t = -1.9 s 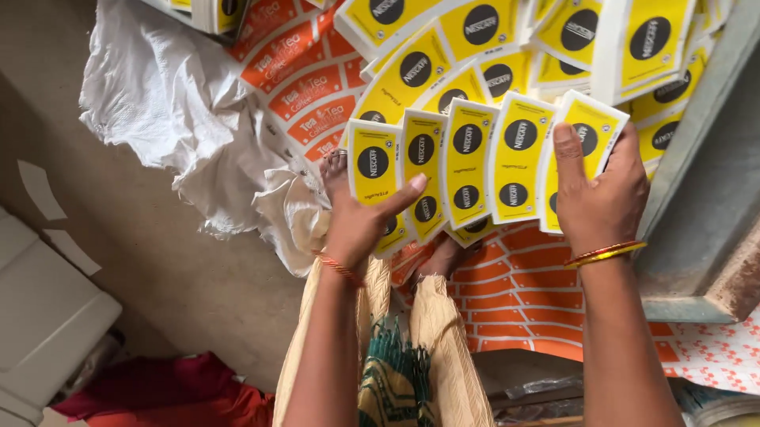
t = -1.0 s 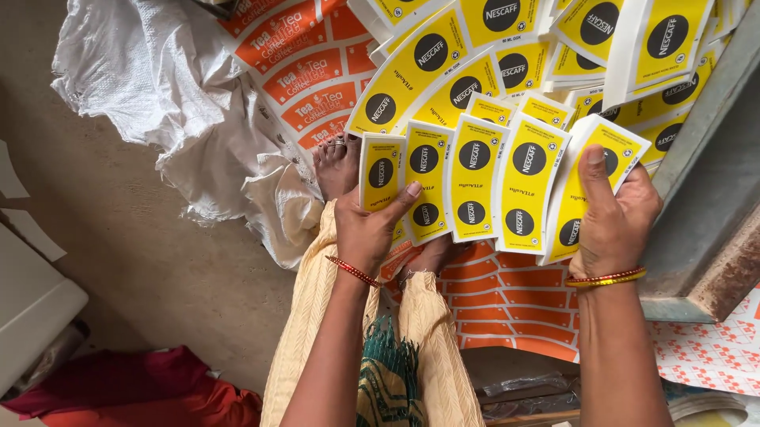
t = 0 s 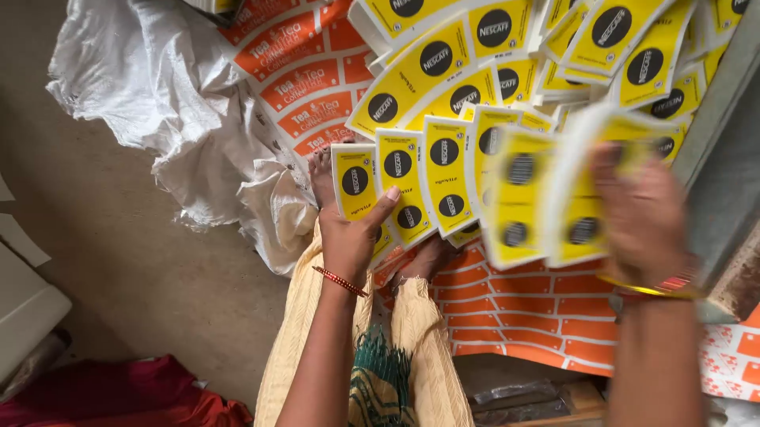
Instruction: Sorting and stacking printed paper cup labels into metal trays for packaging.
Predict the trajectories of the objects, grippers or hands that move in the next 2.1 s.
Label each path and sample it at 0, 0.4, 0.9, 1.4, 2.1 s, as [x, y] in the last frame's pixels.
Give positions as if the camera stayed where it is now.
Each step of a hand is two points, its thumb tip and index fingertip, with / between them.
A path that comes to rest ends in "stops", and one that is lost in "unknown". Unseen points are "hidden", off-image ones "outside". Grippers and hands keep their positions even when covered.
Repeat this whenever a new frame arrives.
fanned bunch of yellow cup labels: [481, 184] [437, 178] [437, 176] [466, 196] [470, 202]
left hand: [394, 196]/[388, 189] [393, 193]/[388, 185] [396, 192]/[378, 165] [403, 207]/[397, 173] [411, 200]/[406, 171]
right hand: [591, 157]/[586, 162] [484, 150]/[527, 135] [479, 164]/[508, 139] [564, 168]/[549, 137] [581, 168]/[565, 135]

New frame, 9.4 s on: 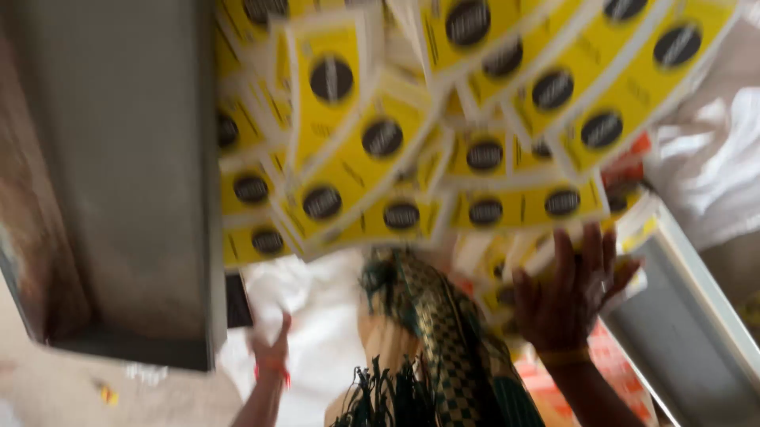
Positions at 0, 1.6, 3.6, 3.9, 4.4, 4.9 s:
right hand: [517, 270]/[563, 233] outside [644, 375]/[649, 362] [631, 351]/[629, 338] [615, 340]/[623, 321] [601, 342]/[602, 323]

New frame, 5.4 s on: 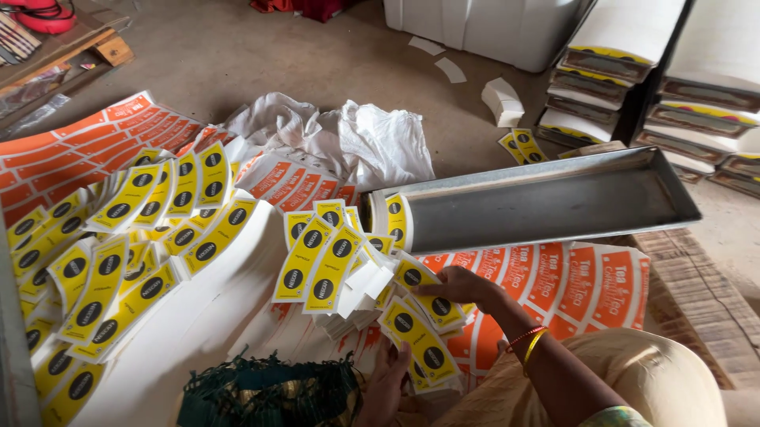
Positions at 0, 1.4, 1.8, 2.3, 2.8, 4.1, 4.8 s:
thick stack of yellow cup labels: [427, 293] [415, 292] [415, 292] [405, 294] [414, 292] [472, 277] [492, 297]
left hand: [401, 341]/[393, 328] [232, 312]/[278, 294] [308, 326]/[325, 332] [370, 321]/[369, 332] [395, 353]/[376, 332] unknown
right hand: [417, 292]/[435, 300] [419, 273]/[431, 263] [411, 272]/[429, 265] [392, 295]/[407, 301] [412, 295]/[414, 296] [488, 310]/[492, 255] [503, 330]/[502, 270]

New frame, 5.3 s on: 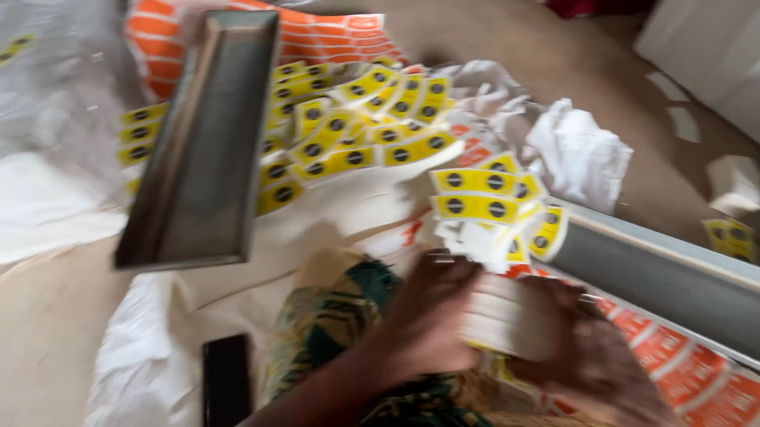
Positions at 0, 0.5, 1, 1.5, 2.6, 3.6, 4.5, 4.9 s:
thick stack of yellow cup labels: [505, 314] [226, 329] [295, 317] [319, 322] [331, 302] [334, 318] [331, 320] [300, 321]
left hand: [462, 340]/[488, 268] [192, 402]/[177, 307] [254, 360]/[250, 297] [316, 353]/[287, 282] [321, 337]/[294, 278] [330, 350]/[311, 282] [327, 345]/[308, 281] [317, 347]/[294, 288]
right hand: [514, 364]/[527, 275] [360, 325]/[344, 289] [422, 369]/[415, 310] [311, 360]/[314, 278] [254, 367]/[260, 267] [341, 350]/[325, 270] [330, 352]/[321, 280] [277, 367]/[270, 266]

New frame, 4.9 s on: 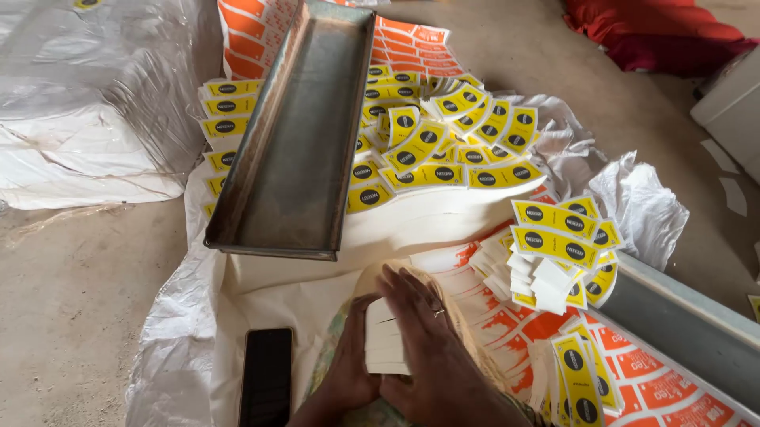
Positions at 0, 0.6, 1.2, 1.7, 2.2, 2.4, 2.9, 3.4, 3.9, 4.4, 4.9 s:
thick stack of yellow cup labels: [392, 336] [387, 329] [417, 331] [395, 335] [388, 331] [389, 329] [387, 329] [389, 330] [417, 328] outside outside
long metal tray with a few labels: [683, 326] [683, 326] [683, 326] [683, 326] [683, 326] [683, 326] [683, 326] [683, 326] [683, 326] [683, 326] outside
left hand: [400, 365]/[383, 298] [402, 365]/[376, 294] [406, 364]/[397, 294] [362, 373]/[370, 298] [336, 332]/[316, 282] [309, 331]/[324, 311] [321, 321]/[336, 315] [323, 323]/[336, 313] [384, 313]/[399, 290] [627, 326]/[641, 321] [717, 390]/[728, 379]
right hand: [386, 386]/[398, 278] [387, 385]/[411, 292] [419, 370]/[421, 282] [417, 367]/[421, 292] [416, 371]/[413, 289] [413, 369]/[413, 287] [414, 368]/[411, 288] [411, 371]/[413, 292] [462, 351]/[458, 298] outside outside

